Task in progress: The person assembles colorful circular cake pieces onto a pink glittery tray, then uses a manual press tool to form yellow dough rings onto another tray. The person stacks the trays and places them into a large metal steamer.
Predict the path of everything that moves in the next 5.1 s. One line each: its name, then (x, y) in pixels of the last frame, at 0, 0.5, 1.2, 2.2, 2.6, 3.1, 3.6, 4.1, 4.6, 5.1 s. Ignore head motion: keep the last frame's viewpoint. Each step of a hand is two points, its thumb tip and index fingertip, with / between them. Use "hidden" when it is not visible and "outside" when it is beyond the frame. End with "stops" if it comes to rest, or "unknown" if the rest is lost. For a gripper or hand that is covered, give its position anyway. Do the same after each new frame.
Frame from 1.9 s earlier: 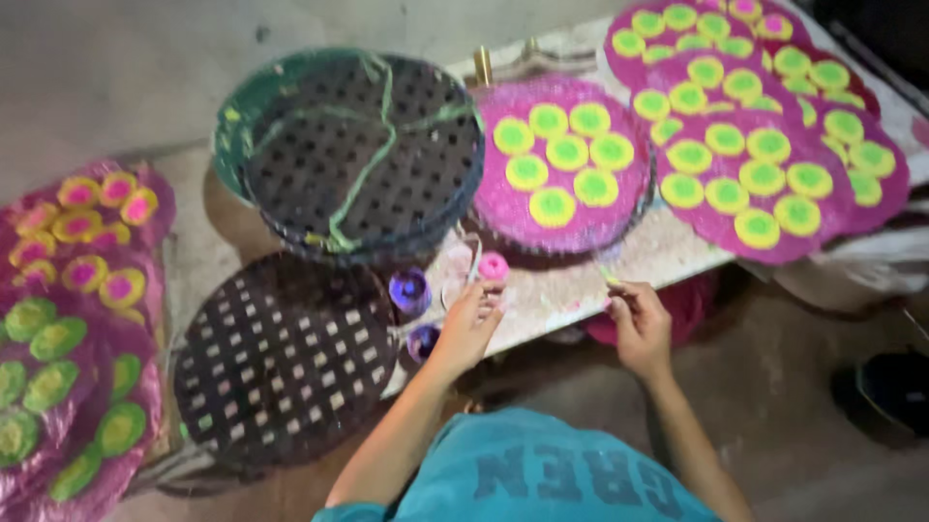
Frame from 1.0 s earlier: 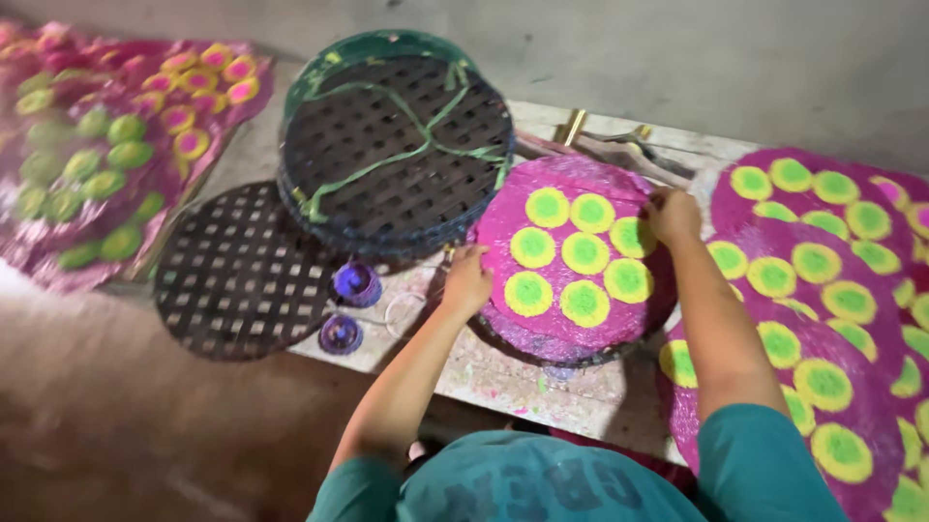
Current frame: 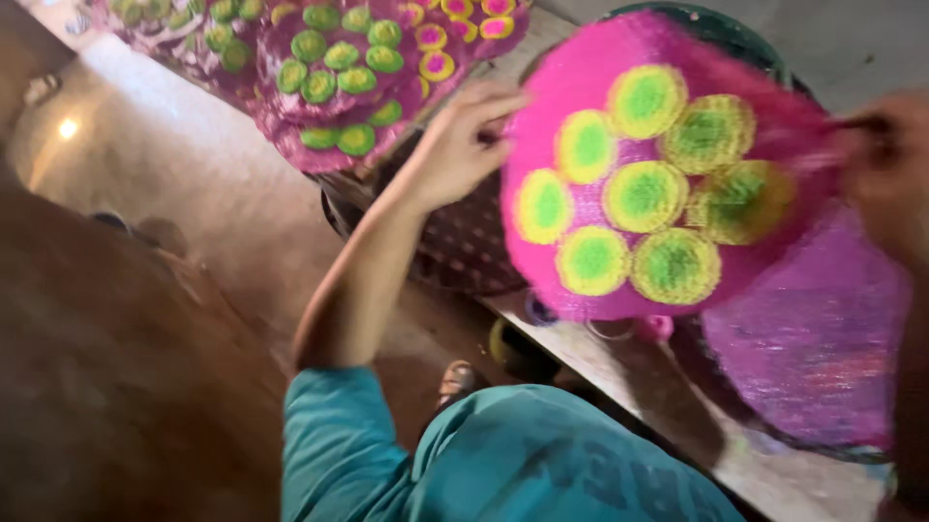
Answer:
pink sheet with eight yellow-green dough rounds: (653, 181) (456, 217) (493, 218) (493, 218) (493, 218) (493, 218) (493, 218) (493, 218) hidden hidden
black woven tray with light green string: (690, 142) (690, 142) (690, 142) (690, 142) (690, 142) (690, 142) (700, 156) (668, 107) (454, 195) (479, 207)
small purple spacer cup: hidden hidden hidden (514, 155) (559, 152) (571, 170) (571, 170) hidden hidden hidden
left hand: (510, 151)/(530, 102) (379, 213)/(390, 190) (401, 203)/(390, 193) (378, 227)/(375, 216) (413, 215)/(410, 203) (562, 152)/(562, 134) (594, 139)/(580, 122) (507, 117)/(497, 89) (358, 215)/(366, 192) (383, 160)/(385, 155)

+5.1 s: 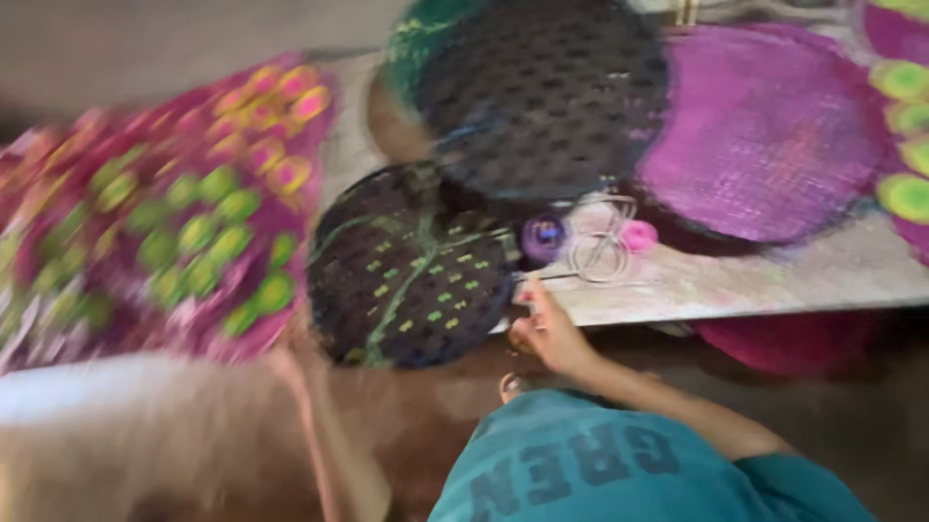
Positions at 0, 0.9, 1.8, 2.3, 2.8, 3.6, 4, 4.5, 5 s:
pink sheet with nine yellow-green dough rounds: (907, 167) outside outside (574, 287) (436, 325) (410, 328) (430, 303) stops
small dark purple spacer cup: hidden hidden hidden hidden hidden (589, 248) (589, 248) (589, 248) (606, 238)
left hand: (306, 321)/(304, 315) (894, 227)/(885, 227) outside (398, 362)/(394, 372) (416, 403)/(420, 409) (359, 374)/(349, 371) (355, 331)/(344, 333) (353, 322)/(340, 316) (380, 427)/(363, 423)
right hand: (521, 323)/(525, 283) outside unknown

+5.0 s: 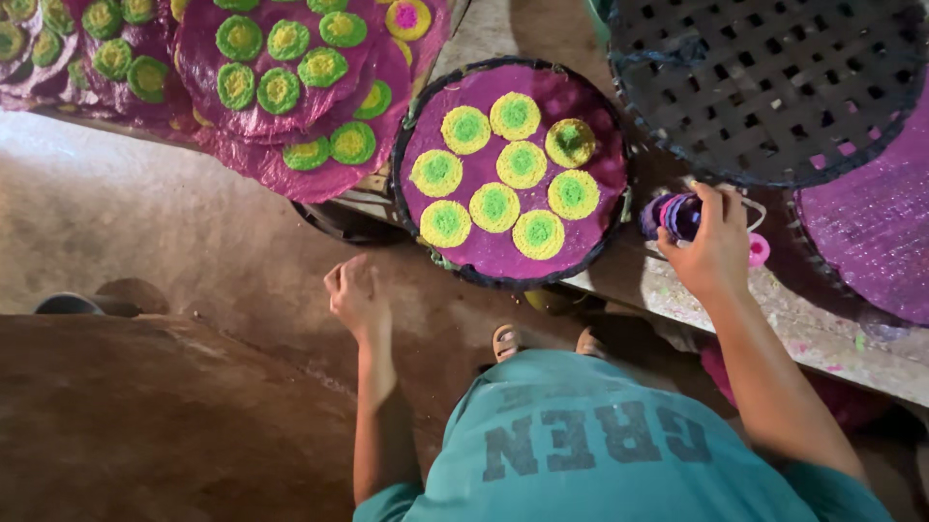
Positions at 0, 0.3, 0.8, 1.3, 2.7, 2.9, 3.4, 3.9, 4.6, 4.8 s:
black woven tray with blue string: (762, 65) (762, 65) (762, 65) (762, 65) (516, 153) (520, 155) (516, 192) stops
small magenta spacer cup: (660, 218) (534, 241) (511, 249) (511, 249) hidden hidden hidden hidden hidden hidden
small blue-violet spacer cup: (672, 216) (539, 242) (428, 137) (437, 117) hidden hidden hidden hidden hidden hidden
small dark purple spacer cup: (685, 216) (551, 239) (438, 132) (580, 86) hidden hidden hidden hidden hidden hidden
left hand: (373, 269)/(360, 256) (361, 294)/(347, 281) (360, 339)/(347, 328) (347, 344)/(337, 334) (427, 209)/(399, 197) (432, 204)/(408, 191) (437, 163)/(397, 151) outside outside outside
right hand: (663, 231)/(696, 184) (529, 269)/(538, 215) (412, 172)/(424, 116) (546, 88)/(587, 49) (599, 218)/(598, 205) (599, 217)/(596, 211) (657, 284)/(648, 249) outside outside outside

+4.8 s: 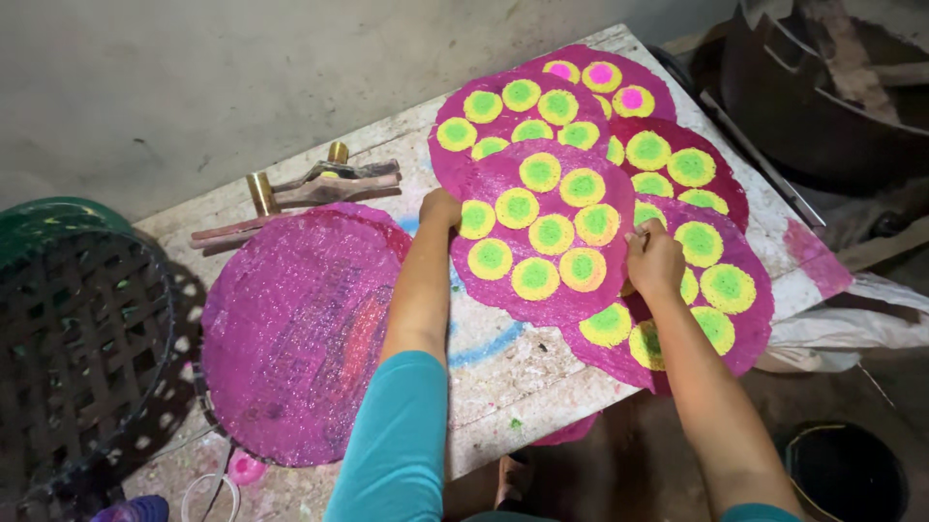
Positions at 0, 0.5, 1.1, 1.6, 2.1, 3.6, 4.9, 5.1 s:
pink sheet with orange-tinged yellow-green dough rounds: (543, 232) (514, 239) outside outside outside stops
black open-lattice tray with rim: (61, 358) (61, 358) (61, 358) (61, 358) (61, 358) (61, 358) outside outside
left hand: (457, 220)/(448, 209) (425, 188)/(423, 185) outside outside outside outside outside outside
right hand: (627, 234)/(638, 234) (600, 187)/(604, 193) (1, 364)/(15, 367) (54, 482)/(58, 473) outside/(94, 516) outside (122, 481)/(120, 462) outside/(26, 480)

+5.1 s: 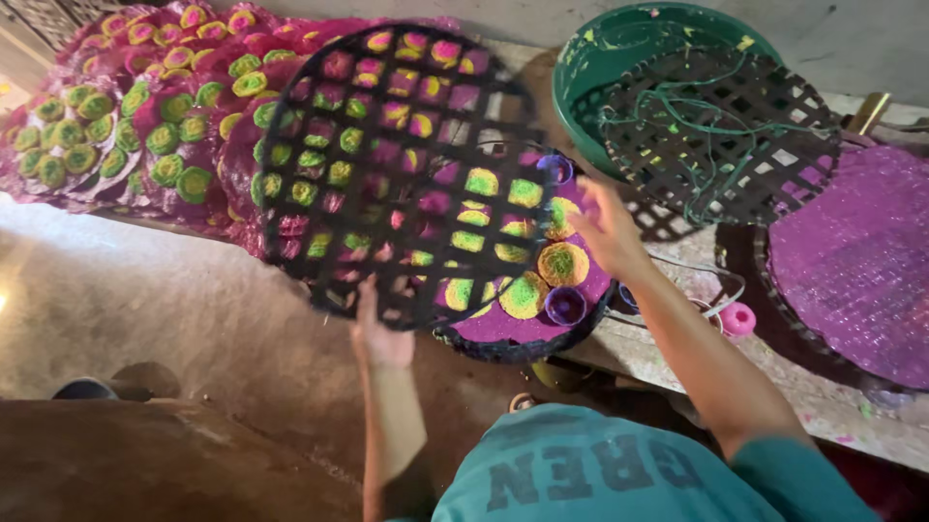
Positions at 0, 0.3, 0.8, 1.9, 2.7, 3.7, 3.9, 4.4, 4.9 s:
pink sheet with nine yellow-green dough rounds: hidden hidden hidden outside outside outside (643, 210) (501, 238) (507, 246)
black open-lattice tray with rim: (404, 177) (336, 249) (440, 243) (526, 257) stops
left hand: (362, 288)/(363, 261) (313, 359)/(307, 326) (378, 319)/(383, 297) (628, 267)/(591, 242) outside (712, 167)/(701, 165) (480, 185)/(472, 183) (414, 273)/(400, 273) (400, 212)/(390, 194)
right hand: (574, 220)/(582, 186) (551, 186)/(527, 152) (574, 215)/(568, 196) (867, 335)/(907, 303) outside outside (733, 105)/(735, 107) (581, 174)/(587, 166) (568, 327)/(562, 306)

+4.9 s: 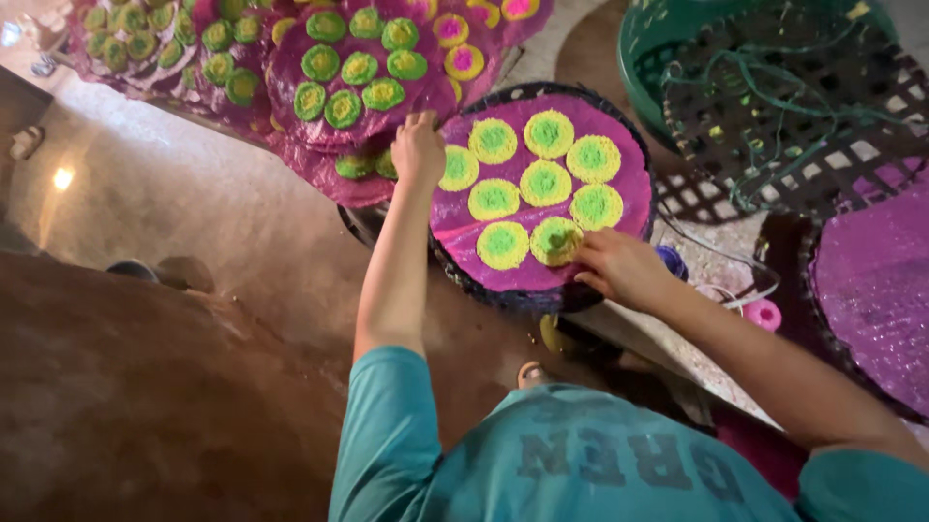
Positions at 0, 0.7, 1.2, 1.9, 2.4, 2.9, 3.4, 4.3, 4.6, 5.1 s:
pink sheet with nine yellow-green dough rounds: (537, 188) (541, 191) (539, 195) (556, 204) (556, 204) (556, 204) (556, 204) (556, 204) hidden hidden
rimless lattice tray with dark green string: (791, 109) (791, 109) (791, 109) (791, 109) (791, 109) (791, 109) (810, 125) (552, 192) (552, 192) hidden
small dark blue spacer cup: hidden hidden (650, 274) (464, 236) (488, 233) (488, 233) (488, 233) hidden hidden hidden
small indigo spacer cup: hidden hidden hidden (467, 232) (534, 98) (534, 98) (534, 98) hidden hidden hidden
small dark purple spacer cup: (671, 262) (662, 270) (654, 276) (476, 229) (561, 93) (662, 179) (662, 177) hidden hidden hidden
left hand: (437, 135)/(431, 114) (443, 117)/(441, 117) (438, 122)/(441, 121) (391, 192)/(383, 185) (421, 275)/(413, 263) (476, 247)/(471, 234) (560, 172)/(556, 153) (431, 198)/(405, 176) (664, 194)/(667, 149) outside
right hand: (579, 281)/(578, 260) (651, 252)/(659, 230) (656, 301)/(669, 253) (470, 256)/(456, 205) (545, 128)/(566, 78) (675, 183)/(699, 151) (818, 200)/(859, 182) (638, 239)/(670, 209) (809, 290)/(861, 261) outside

